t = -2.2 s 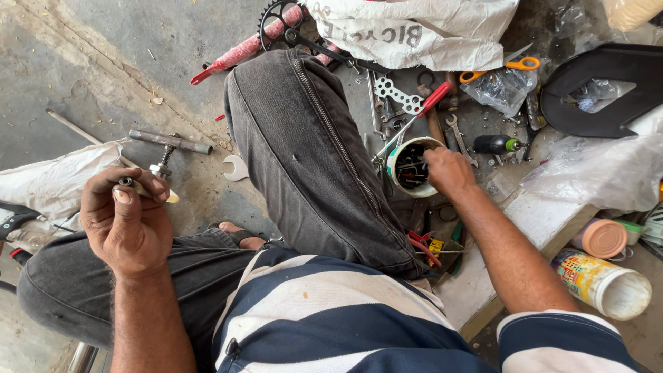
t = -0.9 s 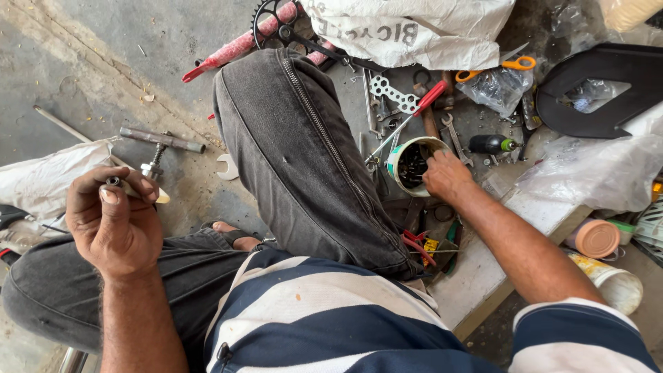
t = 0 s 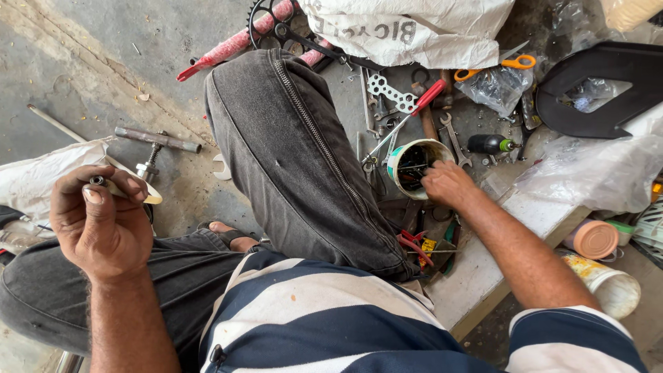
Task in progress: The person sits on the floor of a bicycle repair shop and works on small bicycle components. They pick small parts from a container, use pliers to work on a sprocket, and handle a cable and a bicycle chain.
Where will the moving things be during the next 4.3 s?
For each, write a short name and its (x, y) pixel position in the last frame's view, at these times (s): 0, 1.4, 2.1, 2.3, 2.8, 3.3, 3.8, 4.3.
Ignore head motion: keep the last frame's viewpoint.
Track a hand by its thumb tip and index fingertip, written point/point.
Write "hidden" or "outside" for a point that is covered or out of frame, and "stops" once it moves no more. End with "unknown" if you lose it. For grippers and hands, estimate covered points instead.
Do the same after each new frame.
white hose with metal connector: (117, 165) (95, 163) (111, 160) (114, 161) (119, 160) (114, 159) (97, 163) (81, 168)
left hand: (92, 194)/(104, 184) (103, 194)/(116, 182) (102, 193)/(115, 186) (99, 194)/(112, 187) (98, 194)/(112, 184) (107, 191)/(122, 185) (108, 191)/(122, 181) (126, 190)/(134, 178)
right hand: (424, 181)/(428, 184) (391, 156)/(393, 153) (416, 175)/(423, 169) (421, 172)/(417, 164) (421, 173)/(420, 167) (410, 149)/(407, 151) (404, 154)/(405, 152) (417, 165)/(418, 154)

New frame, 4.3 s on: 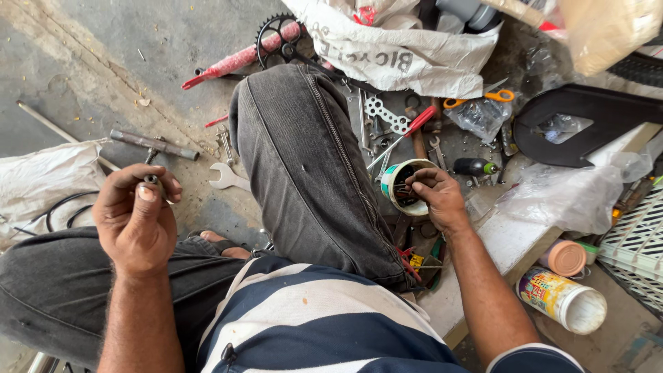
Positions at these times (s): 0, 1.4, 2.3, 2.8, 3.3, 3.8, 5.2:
white hose with metal connector: (107, 164) (89, 228) (104, 231) (104, 229) (103, 232) (95, 239) (100, 215)
small metal valve stem: (410, 184) (216, 191) (223, 197) (240, 188) (245, 184) hidden (305, 171)
left hand: (148, 188)/(155, 177) (221, 198)/(228, 177) (232, 202)/(237, 181) (239, 202)/(237, 185) (242, 201)/(232, 188) (230, 199)/(227, 187) (228, 200)/(232, 188)
right hand: (414, 182)/(414, 171) (225, 187)/(219, 180) (223, 196)/(232, 188) (237, 180)/(262, 180) (238, 171)/(259, 176) (230, 184)/(241, 183) (312, 174)/(314, 163)

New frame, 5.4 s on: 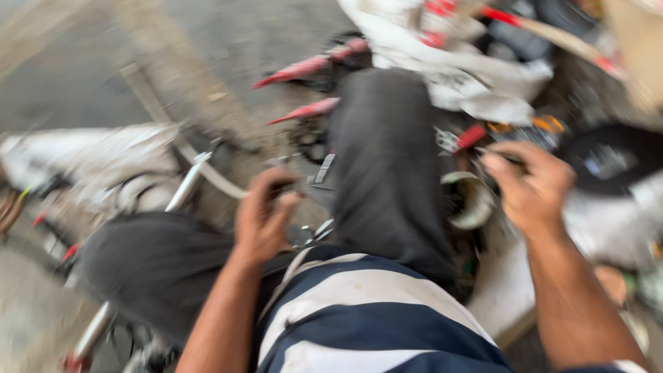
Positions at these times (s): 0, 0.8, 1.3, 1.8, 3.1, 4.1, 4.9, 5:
white hose with metal connector: (202, 168) (248, 141) (265, 147) (269, 146) (262, 142) (259, 144) (244, 139) (243, 140)
left hand: (293, 196)/(292, 180) (258, 188)/(253, 181) (253, 181)/(249, 183) (257, 180)/(251, 179) stops
right hand: (485, 161)/(486, 157) (448, 206)/(439, 189) (463, 206)/(454, 193) (451, 208)/(439, 198) (449, 200)/(451, 197) (455, 191)/(453, 192) (461, 195)/(460, 190) (465, 197)/(463, 189)

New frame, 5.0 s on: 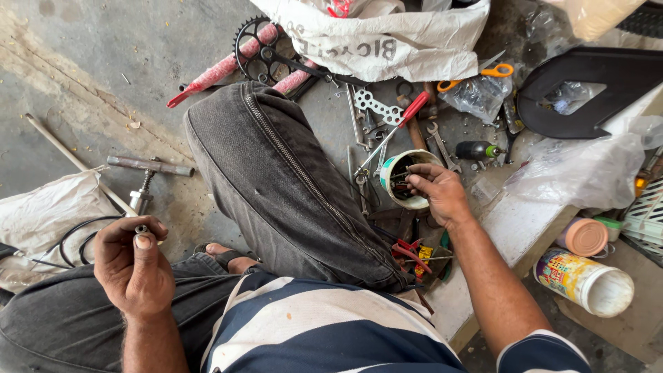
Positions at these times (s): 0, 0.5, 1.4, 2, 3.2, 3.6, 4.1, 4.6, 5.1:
white hose with metal connector: (111, 195) (90, 212) (81, 265) (91, 269) (87, 271) (96, 270) (98, 266) (98, 269) (86, 274)
small metal valve stem: (403, 175) (391, 160) (190, 233) (208, 228) (199, 228) (202, 232) (205, 234) (202, 233) (214, 226)
left hand: (142, 236)/(141, 227) (188, 229)/(188, 215) (207, 236)/(200, 217) (212, 239)/(205, 226) (208, 234)/(196, 222) (213, 236)/(207, 219) (218, 234)/(214, 219) (218, 233)/(211, 219) (216, 240)/(199, 229)
right hand: (410, 175)/(408, 166) (395, 166)/(392, 156) (197, 229)/(189, 224) (209, 223)/(217, 220) (198, 225)/(202, 219) (210, 229)/(199, 226) (218, 233)/(198, 231) (213, 231)/(199, 227) (209, 221)/(221, 219)

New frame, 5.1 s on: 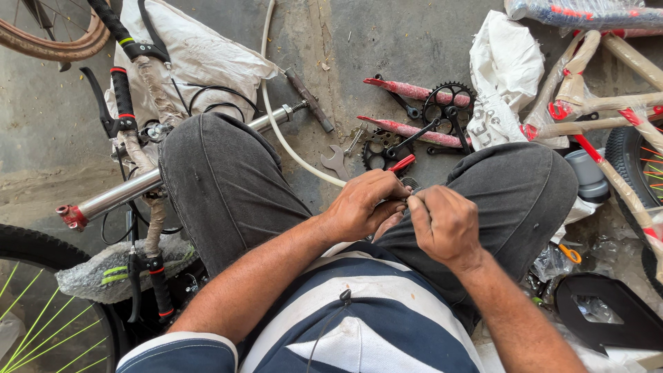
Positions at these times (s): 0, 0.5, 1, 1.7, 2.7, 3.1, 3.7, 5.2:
white hose with metal connector: (288, 148) (284, 137) (287, 134) (291, 130) (286, 137) (286, 136) (295, 125) (349, 113)
small metal valve stem: (407, 201) hidden hidden (408, 182) (416, 185) (412, 190) hidden (468, 271)
left hand: (402, 211)/(404, 195) (396, 211)/(406, 188) (399, 201)/(401, 186) (400, 193)/(405, 173) (401, 196)/(405, 180) (405, 200)/(408, 183) (382, 203)/(389, 197) (368, 186)/(371, 180)
right hand: (411, 195)/(417, 201) (407, 194)/(412, 196) (408, 191)/(414, 187) (417, 180)/(419, 181) (424, 189)/(424, 181) (421, 188)/(424, 189) (402, 212)/(407, 210) (470, 275)/(478, 275)

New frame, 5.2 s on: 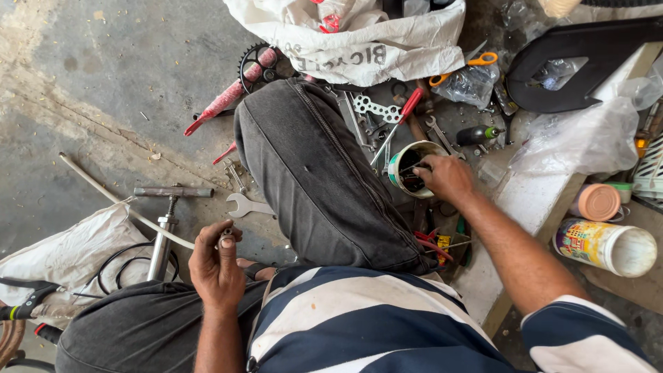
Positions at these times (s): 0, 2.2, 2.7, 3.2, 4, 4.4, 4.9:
white hose with metal connector: (140, 219) hidden hidden hidden (46, 120) (67, 124) (41, 110)
chrome bicycle air pump: (157, 264) (157, 264) (186, 254) (107, 210) (113, 153) (112, 157) (119, 163)
left hand: (228, 236)/(231, 225) (7, 366)/outside outside outside outside outside outside

